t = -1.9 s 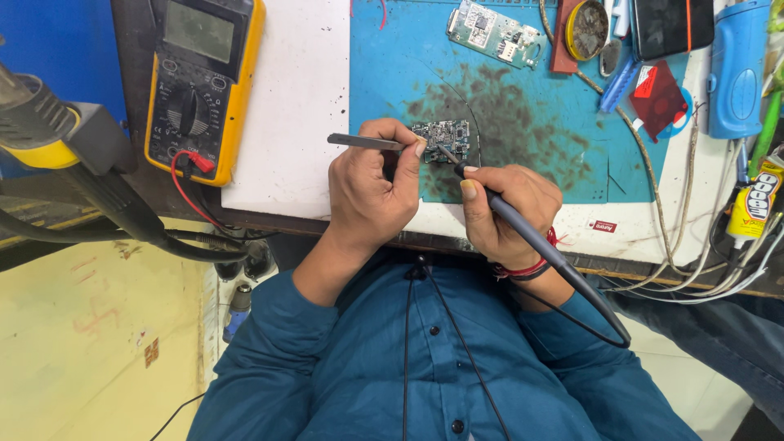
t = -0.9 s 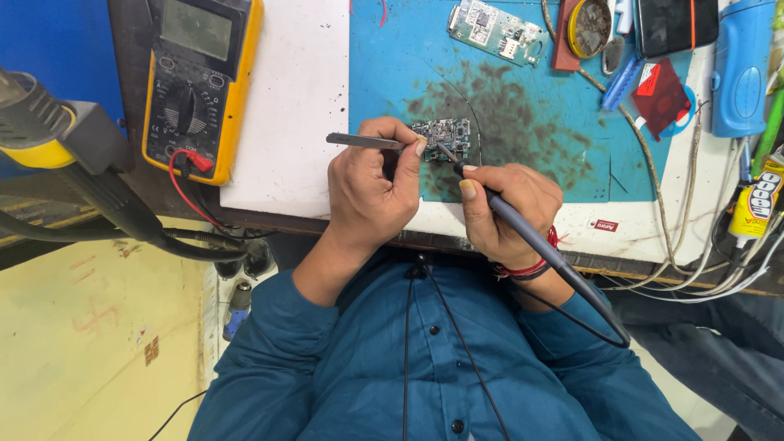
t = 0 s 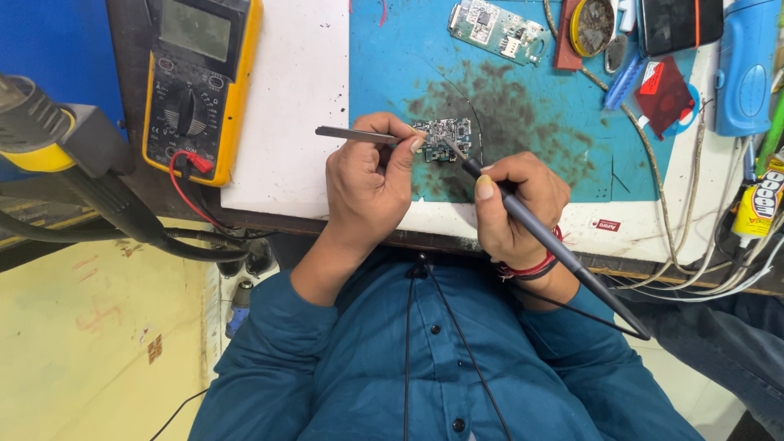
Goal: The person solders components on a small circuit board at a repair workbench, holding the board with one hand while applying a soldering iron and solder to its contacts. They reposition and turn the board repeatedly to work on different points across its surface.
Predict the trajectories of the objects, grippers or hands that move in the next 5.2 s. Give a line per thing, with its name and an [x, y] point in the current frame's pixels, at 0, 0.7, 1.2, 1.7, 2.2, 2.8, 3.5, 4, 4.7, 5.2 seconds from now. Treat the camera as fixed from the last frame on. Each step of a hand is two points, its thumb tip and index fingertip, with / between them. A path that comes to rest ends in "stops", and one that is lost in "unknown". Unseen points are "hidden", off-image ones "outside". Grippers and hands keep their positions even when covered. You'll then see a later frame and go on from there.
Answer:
grey soldering iron: [535, 225] [534, 229] [534, 227] [533, 228] [529, 229] [530, 229] [532, 228] [491, 190] [495, 194] [535, 213]
right hand: [483, 175]/[493, 175] [476, 175]/[487, 180] [476, 175]/[487, 180] [476, 175]/[485, 180] [475, 176]/[487, 181] [474, 176]/[485, 181] [476, 175]/[485, 181] [462, 157]/[474, 127] [468, 160]/[485, 142] [473, 173]/[482, 166]

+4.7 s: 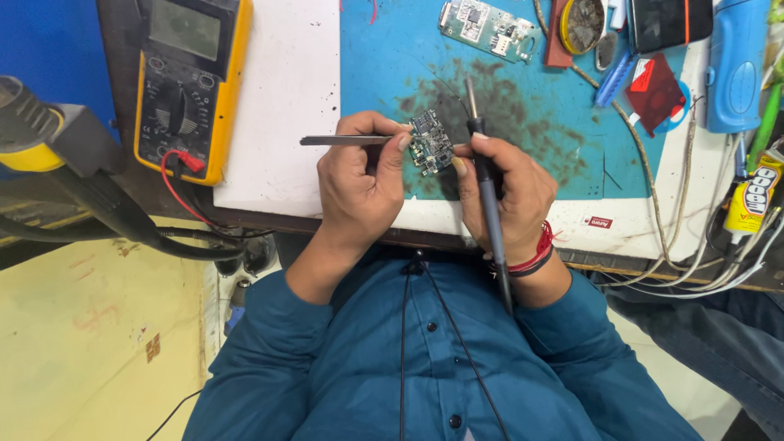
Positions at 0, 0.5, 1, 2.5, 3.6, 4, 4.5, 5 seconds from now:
grey soldering iron: [486, 191] [526, 210] [521, 211] stops
right hand: [459, 158]/[476, 139] [465, 170]/[474, 163] [457, 173]/[469, 166] stops

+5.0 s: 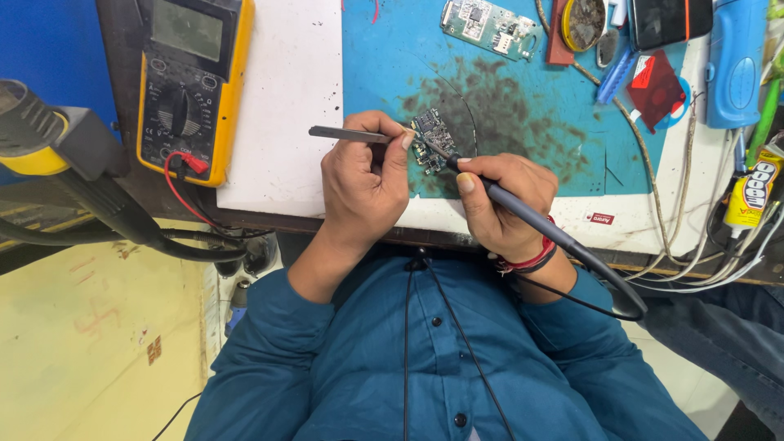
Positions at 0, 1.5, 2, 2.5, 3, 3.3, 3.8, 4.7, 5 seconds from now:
grey soldering iron: [522, 211] [529, 217] [471, 212] [457, 180] [484, 184] [462, 179] [501, 200] [516, 229] [516, 229]
right hand: [462, 171]/[468, 166] [469, 169]/[473, 164] [439, 178]/[445, 163] [431, 170]/[440, 132] [452, 157]/[473, 131] [440, 162]/[444, 125] [465, 165]/[484, 141] [460, 177]/[466, 177] [459, 178]/[467, 180]

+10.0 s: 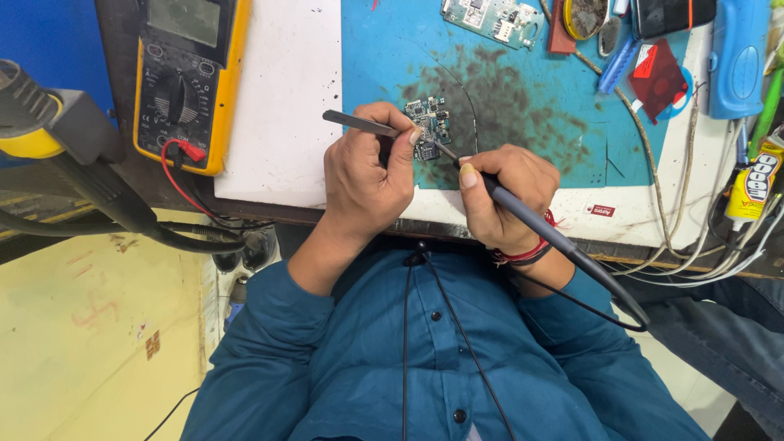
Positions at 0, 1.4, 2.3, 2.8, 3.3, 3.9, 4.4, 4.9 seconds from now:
right hand: [467, 163]/[472, 166] [467, 163]/[474, 169] [468, 163]/[475, 168] [471, 159]/[476, 167] [471, 159]/[478, 167] [472, 161]/[478, 168] [472, 163]/[478, 170] [478, 154]/[485, 146]

